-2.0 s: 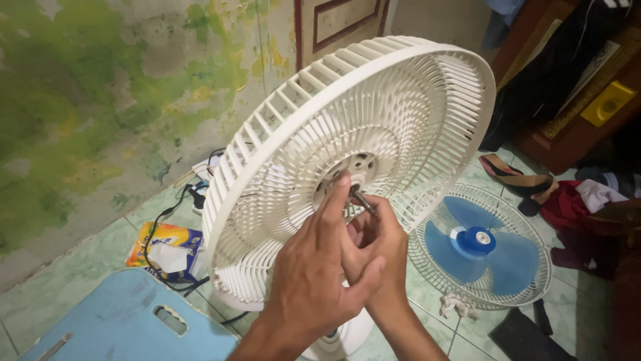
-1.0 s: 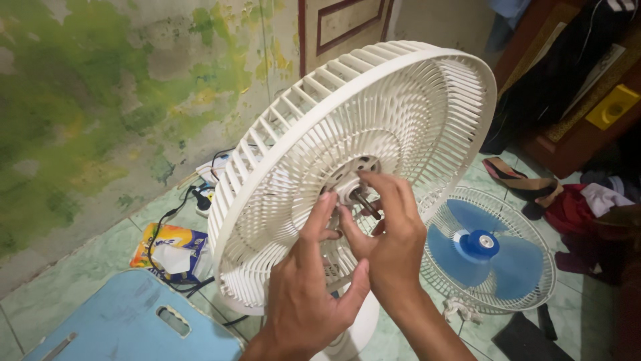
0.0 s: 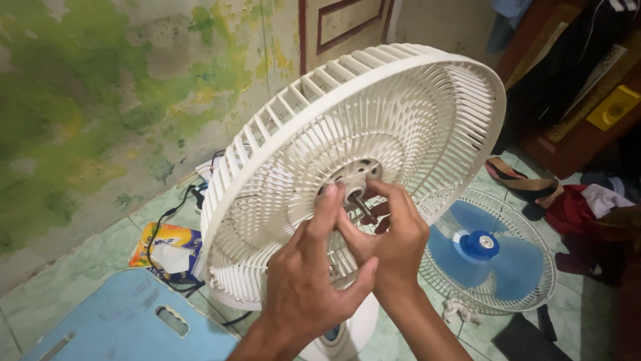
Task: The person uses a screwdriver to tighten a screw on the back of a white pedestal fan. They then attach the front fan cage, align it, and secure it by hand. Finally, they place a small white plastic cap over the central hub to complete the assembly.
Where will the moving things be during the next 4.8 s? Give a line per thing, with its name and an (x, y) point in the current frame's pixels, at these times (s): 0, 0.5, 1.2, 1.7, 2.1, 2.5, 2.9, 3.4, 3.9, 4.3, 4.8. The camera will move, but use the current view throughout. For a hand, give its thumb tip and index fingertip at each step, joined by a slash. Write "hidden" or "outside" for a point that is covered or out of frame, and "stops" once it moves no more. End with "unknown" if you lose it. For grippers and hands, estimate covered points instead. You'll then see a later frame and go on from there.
white plastic rear fan cage: (353, 173) (352, 174) (352, 173) (351, 174) (352, 172) (354, 169) (355, 170) (356, 171) (357, 168) (349, 172) (349, 188)
left hand: (372, 261)/(324, 187) (376, 255)/(329, 177) (365, 254)/(322, 183) (353, 253)/(311, 190) (352, 253)/(306, 191) (357, 263)/(299, 188) (360, 264)/(294, 183) (360, 260)/(293, 183) (360, 260)/(296, 179) (349, 258)/(304, 177) (313, 306)/(305, 252)
right hand: (338, 205)/(367, 181) (335, 200)/(367, 194) (333, 195)/(365, 199) (331, 200)/(365, 200) (334, 212)/(371, 175) (339, 208)/(366, 178) (338, 207)/(368, 180) (339, 206)/(371, 185) (339, 203)/(370, 188) (339, 221)/(364, 182) (412, 258)/(418, 207)

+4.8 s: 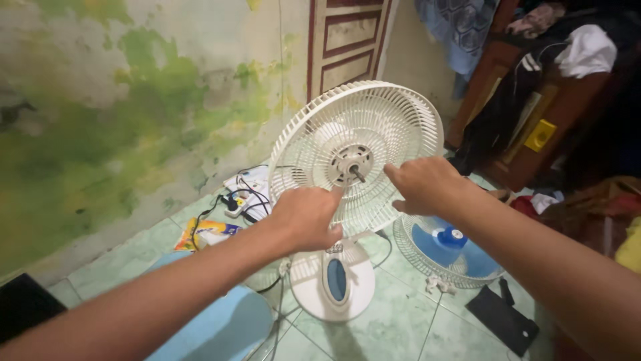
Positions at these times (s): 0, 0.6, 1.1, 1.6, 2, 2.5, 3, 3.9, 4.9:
left hand: (337, 227)/(330, 198) (330, 183)/(341, 160) (342, 172)/(344, 164) stops
right hand: (396, 207)/(398, 176) (356, 211)/(362, 164) (355, 199)/(365, 160) (350, 194)/(361, 162) (353, 193)/(361, 163) (351, 204)/(362, 164) (361, 191)/(361, 169) (361, 192)/(358, 176) (360, 191)/(356, 178)

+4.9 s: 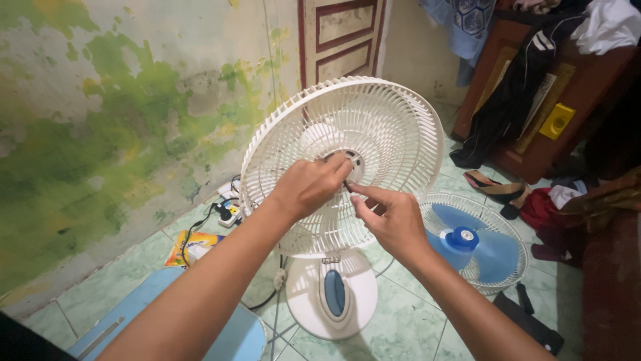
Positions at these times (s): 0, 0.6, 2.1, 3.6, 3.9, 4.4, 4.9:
left hand: (335, 177)/(338, 171) (329, 180)/(335, 169) (336, 194)/(335, 171) (341, 196)/(335, 173) (344, 195)/(334, 174) (343, 193)/(336, 174) (351, 190)/(338, 173)
right hand: (355, 203)/(351, 187) (350, 206)/(349, 183) (346, 210)/(351, 186) (343, 215)/(347, 189) (341, 215)/(347, 190) (344, 214)/(345, 185) (349, 216)/(354, 183)

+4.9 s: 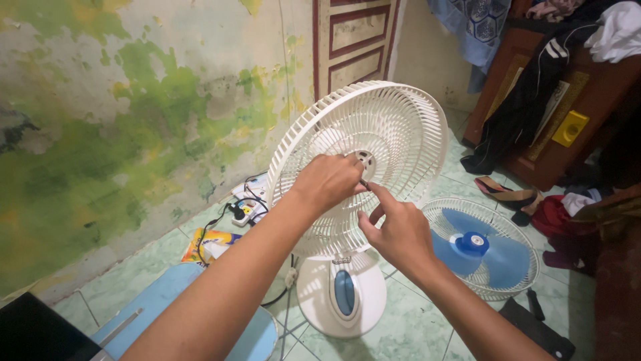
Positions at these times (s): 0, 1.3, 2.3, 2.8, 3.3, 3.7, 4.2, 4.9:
left hand: (363, 192)/(350, 176) (354, 197)/(350, 176) (349, 181)/(350, 173) (353, 179)/(354, 172) (343, 183)/(347, 175) (328, 205)/(326, 205) (346, 224)/(345, 222) (355, 245)/(343, 246)
right hand: (361, 217)/(366, 184) (362, 217)/(374, 180) (361, 225)/(372, 176) (361, 232)/(372, 181) (360, 237)/(384, 187) (362, 232)/(373, 190) (375, 236)/(356, 219) (368, 241)/(362, 241)

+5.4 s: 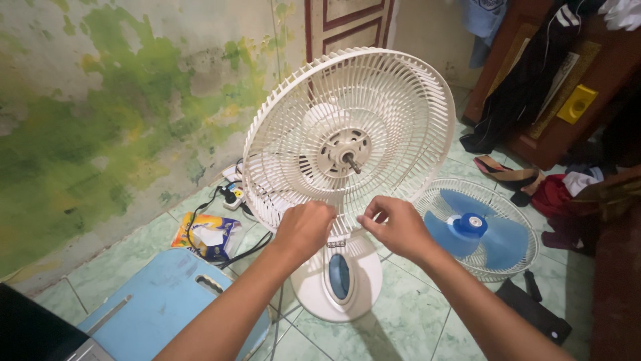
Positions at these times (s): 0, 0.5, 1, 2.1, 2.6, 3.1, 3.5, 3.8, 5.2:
left hand: (334, 221)/(327, 222) (324, 242)/(326, 227) (313, 236)/(320, 230) (334, 156)/(339, 144) (335, 157)/(342, 146) (334, 158)/(340, 144) (311, 199)/(318, 188) (305, 194)/(310, 187) (274, 222)/(231, 149)
right hand: (359, 220)/(372, 221) (362, 234)/(368, 226) (360, 253)/(358, 230) (337, 165)/(362, 148) (342, 162)/(363, 155) (339, 170)/(363, 153) (400, 196)/(396, 188) (430, 179)/(447, 174) (427, 173)/(436, 166)

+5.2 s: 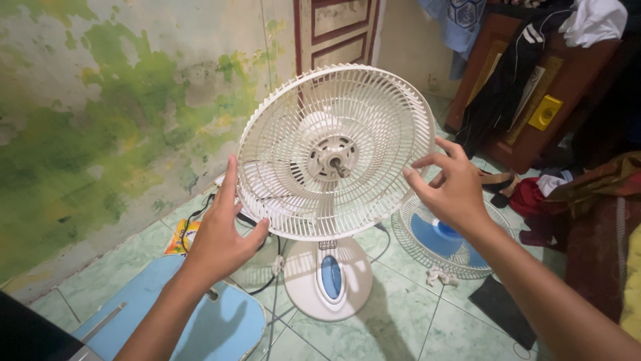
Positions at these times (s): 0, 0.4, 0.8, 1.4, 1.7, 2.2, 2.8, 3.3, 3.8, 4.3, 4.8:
right hand: (408, 175)/(417, 169) (408, 178)/(415, 175) (401, 182)/(411, 176) (399, 186)/(409, 178) (400, 187)/(408, 178) (398, 187)/(407, 178) (398, 188)/(407, 180) stops

